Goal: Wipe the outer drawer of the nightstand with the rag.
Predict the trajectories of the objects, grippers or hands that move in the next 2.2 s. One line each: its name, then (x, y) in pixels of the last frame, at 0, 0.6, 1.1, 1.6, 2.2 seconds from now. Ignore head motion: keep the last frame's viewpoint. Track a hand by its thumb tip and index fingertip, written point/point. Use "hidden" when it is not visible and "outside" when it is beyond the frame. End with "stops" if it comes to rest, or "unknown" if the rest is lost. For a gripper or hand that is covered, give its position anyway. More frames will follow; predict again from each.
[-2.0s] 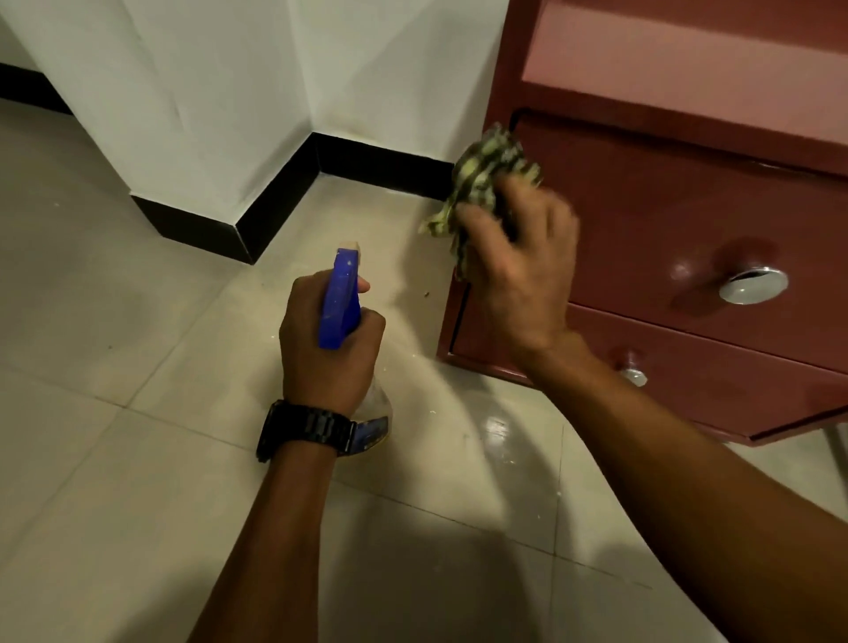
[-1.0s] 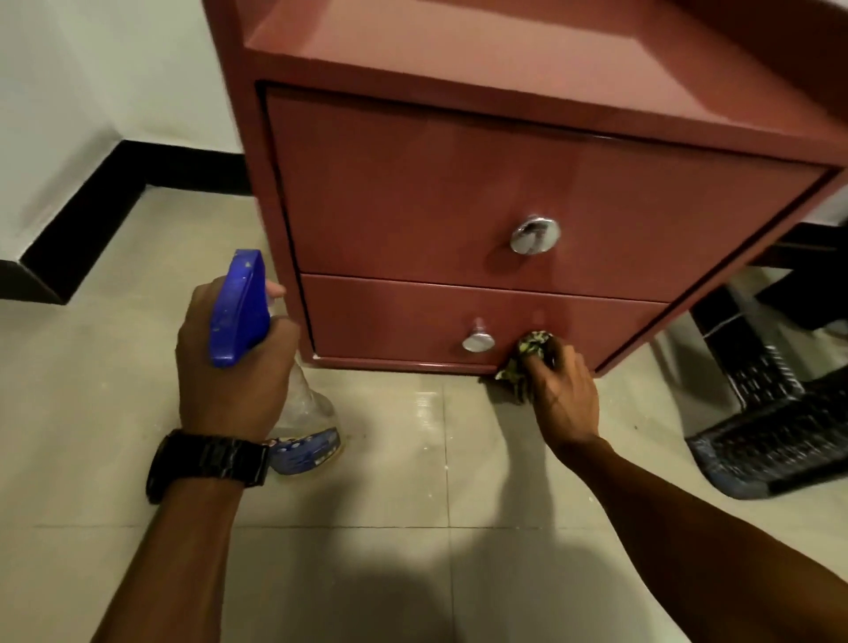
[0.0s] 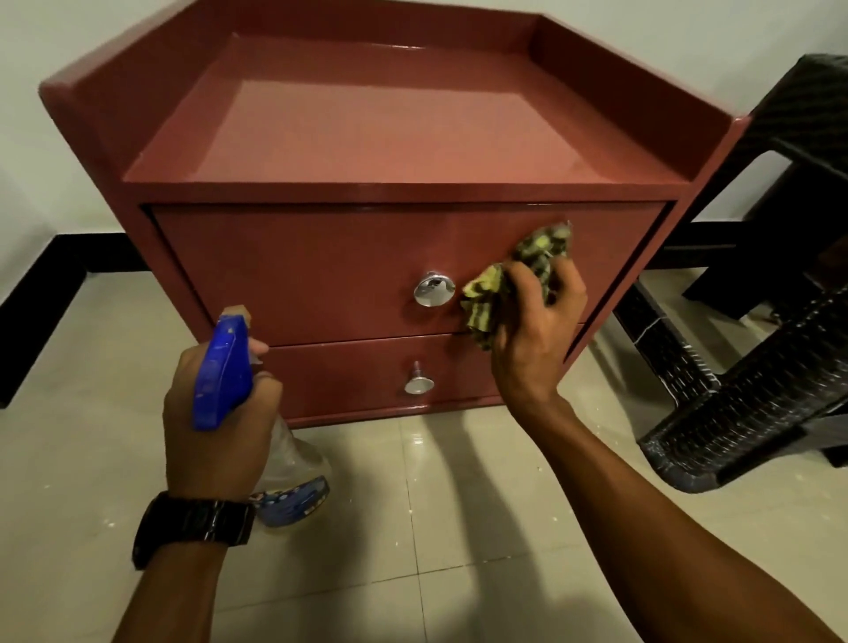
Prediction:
clear spray bottle with blue trigger: (265, 431) (280, 426) (237, 431) (178, 430) (108, 473)
yellow and black striped rag: (514, 276) (383, 253) (489, 250) (335, 200) (320, 378)
left hand: (268, 377)/(270, 340) (279, 373)/(287, 322) (235, 383)/(235, 352) (175, 379)/(169, 338) (123, 409)/(102, 360)
right hand: (509, 292)/(513, 268) (386, 277)/(376, 277) (483, 265)/(486, 240) (310, 220)/(320, 204) (344, 393)/(337, 392)

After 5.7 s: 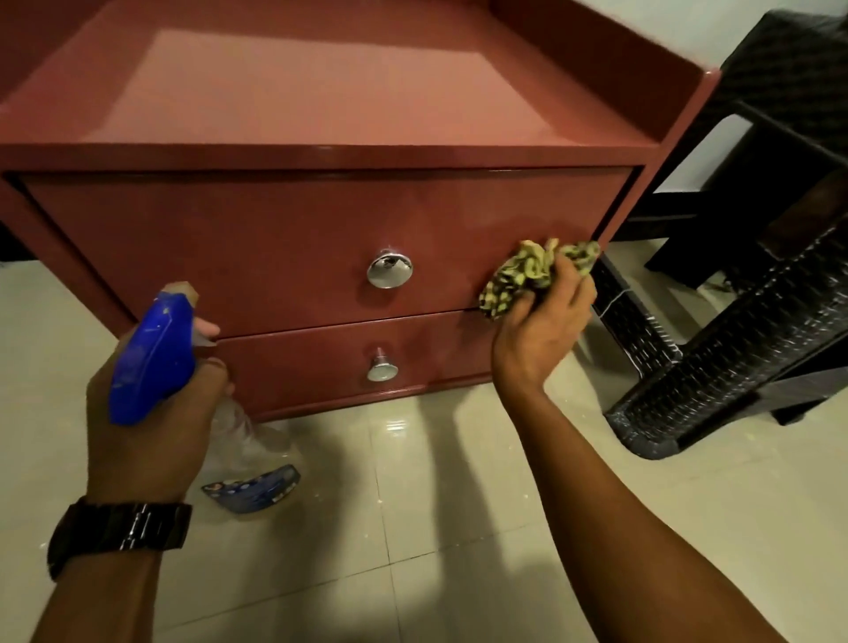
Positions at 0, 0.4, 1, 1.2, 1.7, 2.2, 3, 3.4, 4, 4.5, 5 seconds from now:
clear spray bottle with blue trigger: hidden hidden (168, 456) (137, 465) (18, 544) outside outside (103, 440) (140, 431) (164, 440) (209, 429)
yellow and black striped rag: hidden (457, 343) (430, 360) (454, 357) (276, 408) (202, 356) (222, 265) (411, 180) (586, 224) (462, 357) (438, 350)

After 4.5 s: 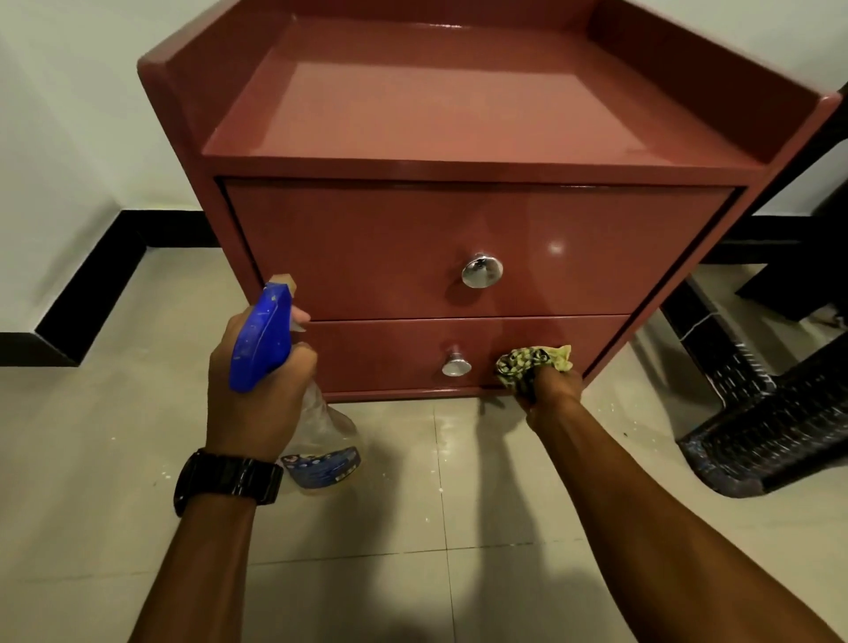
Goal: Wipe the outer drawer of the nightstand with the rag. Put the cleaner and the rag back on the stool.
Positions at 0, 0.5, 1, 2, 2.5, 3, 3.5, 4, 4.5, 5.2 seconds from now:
clear spray bottle with blue trigger: (297, 394) (328, 390) (338, 382) (316, 408) (301, 401) (245, 212) hidden hidden hidden hidden
yellow and black striped rag: (531, 365) (509, 355) (645, 272) (556, 371) (507, 368) (582, 243) outside outside outside hidden
left hand: (305, 348)/(306, 299) (336, 353)/(345, 311) (349, 341)/(358, 298) (321, 359)/(327, 324) (306, 359)/(306, 318) (261, 149)/(246, 93) unknown
right hand: (531, 369)/(538, 353) (511, 355)/(520, 344) (662, 287)/(686, 277) (570, 353)/(570, 365) (504, 360)/(514, 357) (591, 234)/(612, 222) outside outside outside unknown

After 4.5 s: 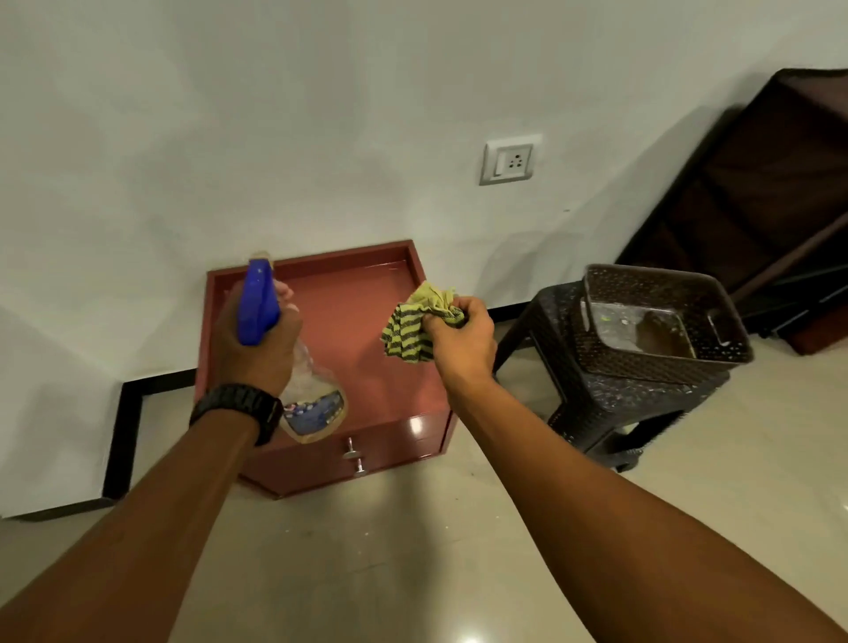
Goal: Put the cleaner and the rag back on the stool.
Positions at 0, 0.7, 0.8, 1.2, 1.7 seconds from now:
clear spray bottle with blue trigger: (290, 358) (696, 184) (712, 194) (669, 262) (654, 273)
yellow and black striped rag: (420, 322) (765, 220) (774, 231) (730, 292) (683, 329)
left hand: (289, 307)/(288, 290) (728, 124)/(732, 99) (742, 138)/(750, 115) (689, 222)/(691, 204) (680, 233)/(667, 217)
right hand: (429, 318)/(442, 302) (781, 214)/(793, 206) (787, 224)/(801, 214) (736, 291)/(744, 276) (697, 330)/(685, 315)

